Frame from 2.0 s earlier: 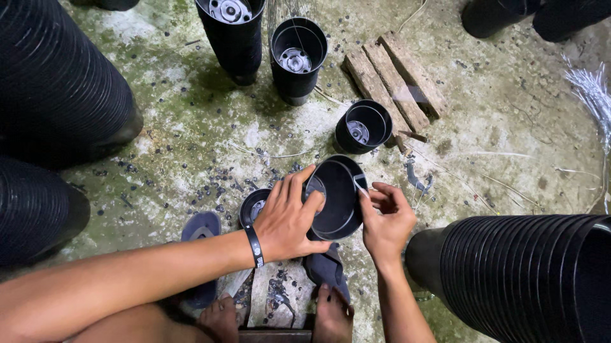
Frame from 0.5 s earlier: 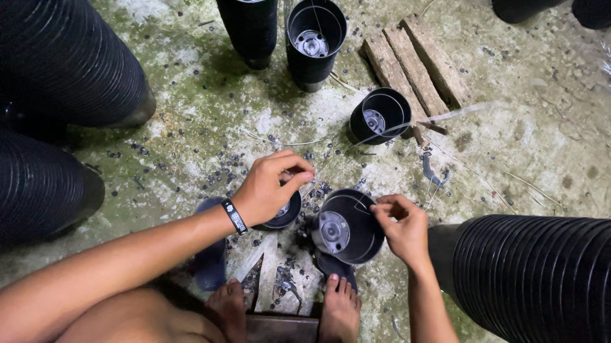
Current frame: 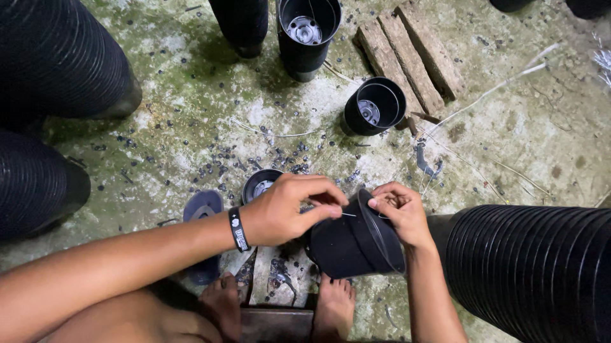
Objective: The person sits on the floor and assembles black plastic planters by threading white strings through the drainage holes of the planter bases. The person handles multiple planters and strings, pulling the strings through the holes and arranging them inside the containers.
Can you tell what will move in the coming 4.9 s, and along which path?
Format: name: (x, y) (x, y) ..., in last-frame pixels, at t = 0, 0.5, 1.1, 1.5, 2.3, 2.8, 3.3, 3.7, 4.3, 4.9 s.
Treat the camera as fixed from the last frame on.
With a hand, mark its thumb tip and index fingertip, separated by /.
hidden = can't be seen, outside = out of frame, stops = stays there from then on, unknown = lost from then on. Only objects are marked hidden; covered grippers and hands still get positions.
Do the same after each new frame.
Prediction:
black plastic planter: (355, 238) (356, 239) (357, 239) (356, 239) (344, 213) (328, 201) (323, 183) (324, 176) stops
thin wire hanger: (458, 114) (453, 124) (454, 123) (454, 124) (416, 114) (403, 111) (356, 99) (348, 88) (378, 81) (399, 135)
left hand: (335, 211)/(339, 204) (343, 216)/(347, 208) (344, 218)/(346, 209) (342, 219)/(344, 210) (321, 190)/(323, 184) (312, 190)/(308, 166) (314, 153)/(313, 131) (314, 140)/(306, 136) (315, 147)/(307, 146) (315, 141)/(310, 142)
right hand: (372, 203)/(375, 197) (371, 202)/(374, 196) (371, 201)/(374, 196) (370, 202)/(373, 196) (372, 193)/(377, 190) (365, 190)/(370, 187) (359, 177)/(364, 176) stops

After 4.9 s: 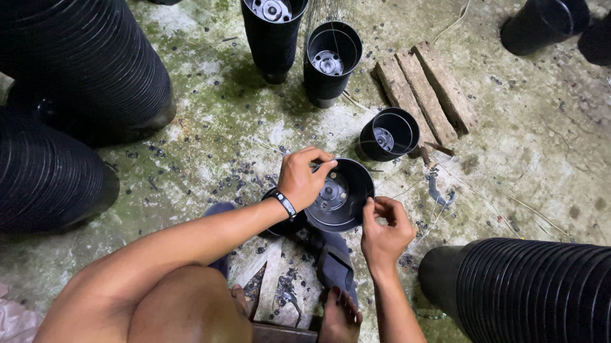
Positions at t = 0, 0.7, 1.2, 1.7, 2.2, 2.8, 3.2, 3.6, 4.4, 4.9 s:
black plastic planter: (339, 195) (329, 259) (327, 259) (326, 253) (327, 253) (328, 255) (326, 253) (328, 250) (321, 245) (319, 245)
thin wire hanger: (411, 162) (422, 236) (437, 216) (439, 214) (426, 265) (423, 270) (406, 290) (392, 268) (339, 238) (322, 232)
left hand: (333, 163)/(328, 164) (341, 224)/(336, 220) (340, 224)/(334, 218) (339, 215)/(336, 213) (338, 216)/(337, 214) (335, 213)/(337, 213) (334, 210)/(334, 212) (333, 208)/(333, 207) stops
right hand: (371, 200)/(376, 198) (359, 220)/(355, 209) (346, 217)/(347, 216) (347, 213)/(349, 212) (349, 215)/(349, 214) (348, 218)/(348, 213) (343, 221)/(345, 215) (343, 215)/(344, 211) (342, 214)/(343, 210) (341, 211)/(340, 207)

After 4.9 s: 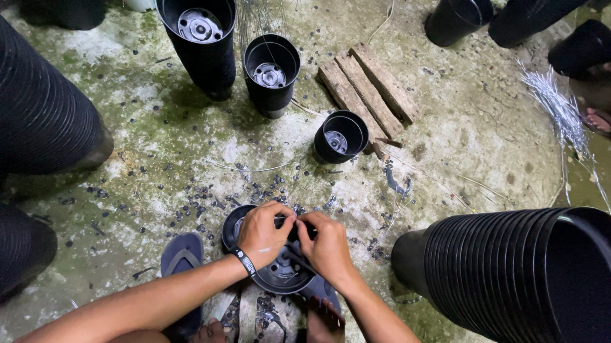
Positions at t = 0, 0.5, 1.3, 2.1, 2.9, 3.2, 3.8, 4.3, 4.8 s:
black plastic planter: (284, 261) (299, 260) (313, 260) (339, 286) (359, 301) (348, 270) (331, 253) (307, 258) (306, 267)
thin wire hanger: (284, 248) (320, 260) (356, 239) (431, 245) (426, 238) (416, 249) (413, 244) (416, 274) (403, 273)
left hand: (292, 216)/(289, 215) (297, 220)/(296, 217) (300, 224)/(298, 220) (302, 262)/(311, 253) (313, 294)/(316, 285) (316, 288)/(316, 276) (305, 283)/(304, 261) (303, 222)/(303, 215) (306, 228)/(304, 223)
right hand: (299, 223)/(299, 219) (307, 225)/(306, 222) (316, 226)/(314, 221) (325, 246)/(321, 247) (329, 269)/(325, 265) (328, 199)/(313, 209) (337, 216)/(329, 213) (322, 220)/(314, 214) (316, 220)/(312, 216)

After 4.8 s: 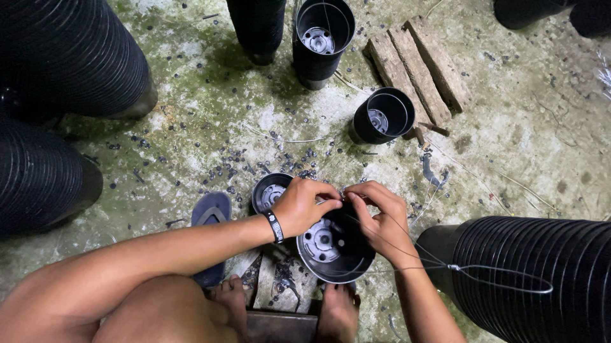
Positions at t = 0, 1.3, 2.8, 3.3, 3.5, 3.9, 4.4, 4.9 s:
black plastic planter: (335, 243) (349, 236) (333, 229) (350, 238) (350, 241) (329, 231) (326, 228) (314, 221)
thin wire hanger: (439, 265) (466, 289) (372, 240) (463, 243) (468, 241) (396, 295) (398, 277) (386, 233)
left hand: (340, 203)/(338, 198) (339, 198)/(343, 198) (330, 189)/(328, 188) (334, 208)/(335, 203) (333, 209)/(333, 205) (329, 196)/(326, 190) (323, 194)/(323, 189) (315, 186)/(315, 184)
right hand: (353, 197)/(349, 192) (363, 200)/(358, 194) (349, 200)/(347, 189) (352, 200)/(350, 196) (351, 204)/(348, 198) (345, 200)/(343, 192) (341, 196)/(339, 189) (337, 204)/(338, 196)

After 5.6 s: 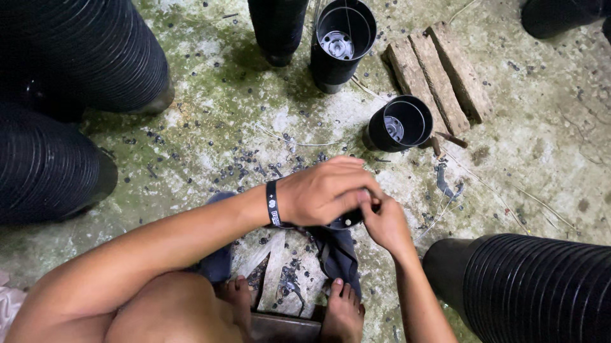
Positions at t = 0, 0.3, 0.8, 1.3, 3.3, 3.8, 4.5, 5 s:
black plastic planter: (342, 208) (324, 191) (325, 181) (307, 207) (288, 191) (282, 159) (290, 196) (292, 174)
thin wire hanger: (368, 191) (348, 131) (331, 78) (279, 105) hidden hidden (284, 109) (307, 93)
left hand: (369, 203)/(378, 193) (345, 129)/(348, 148) (315, 87)/(328, 110) (264, 50)/(275, 71) unknown
right hand: (362, 202)/(363, 196) (346, 207)/(358, 189) (328, 225)/(342, 199) (298, 248)/(318, 242) (280, 229)/(270, 219) (262, 205)/(270, 203) (272, 236)/(271, 227) (292, 220)/(286, 204)

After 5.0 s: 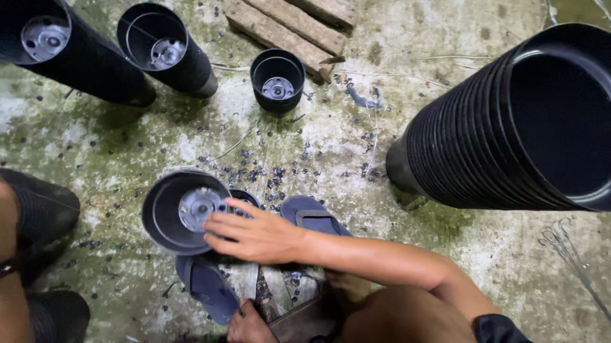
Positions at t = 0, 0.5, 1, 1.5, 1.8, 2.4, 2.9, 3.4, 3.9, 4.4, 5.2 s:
black plastic planter: (187, 212) (164, 145) (154, 147) (143, 147) stops
thin wire hanger: (106, 150) (89, 120) (79, 126) (78, 137) (77, 144) (77, 144) (77, 144) hidden hidden hidden hidden
black plastic planter: (244, 200) (244, 200) (244, 200) (244, 200) (243, 213) (237, 209) (237, 215) (238, 218) (240, 234) stops
thin wire hanger: (224, 154) (224, 154) (224, 154) (224, 154) (224, 154) (224, 154) (224, 154) (222, 158) (222, 193) (73, 274) outside
left hand: outside (32, 79)/(56, 82) (39, 92)/(48, 95) (111, 152)/(70, 129) (247, 251)/(247, 239) (238, 225)/(218, 209) (235, 245)/(223, 236) (228, 249)/(225, 237) (247, 200)/(244, 187) (231, 141)/(231, 137) (193, 169)/(200, 164)
right hand: (230, 243)/(211, 236) (280, 216)/(275, 197) (279, 224)/(275, 209) (285, 226)/(264, 221) (281, 225)/(270, 223) (262, 210)/(261, 205) (271, 156)/(258, 139) (261, 139)/(258, 135) (275, 154)/(277, 153) (216, 112)/(232, 118) (232, 215)/(222, 210)

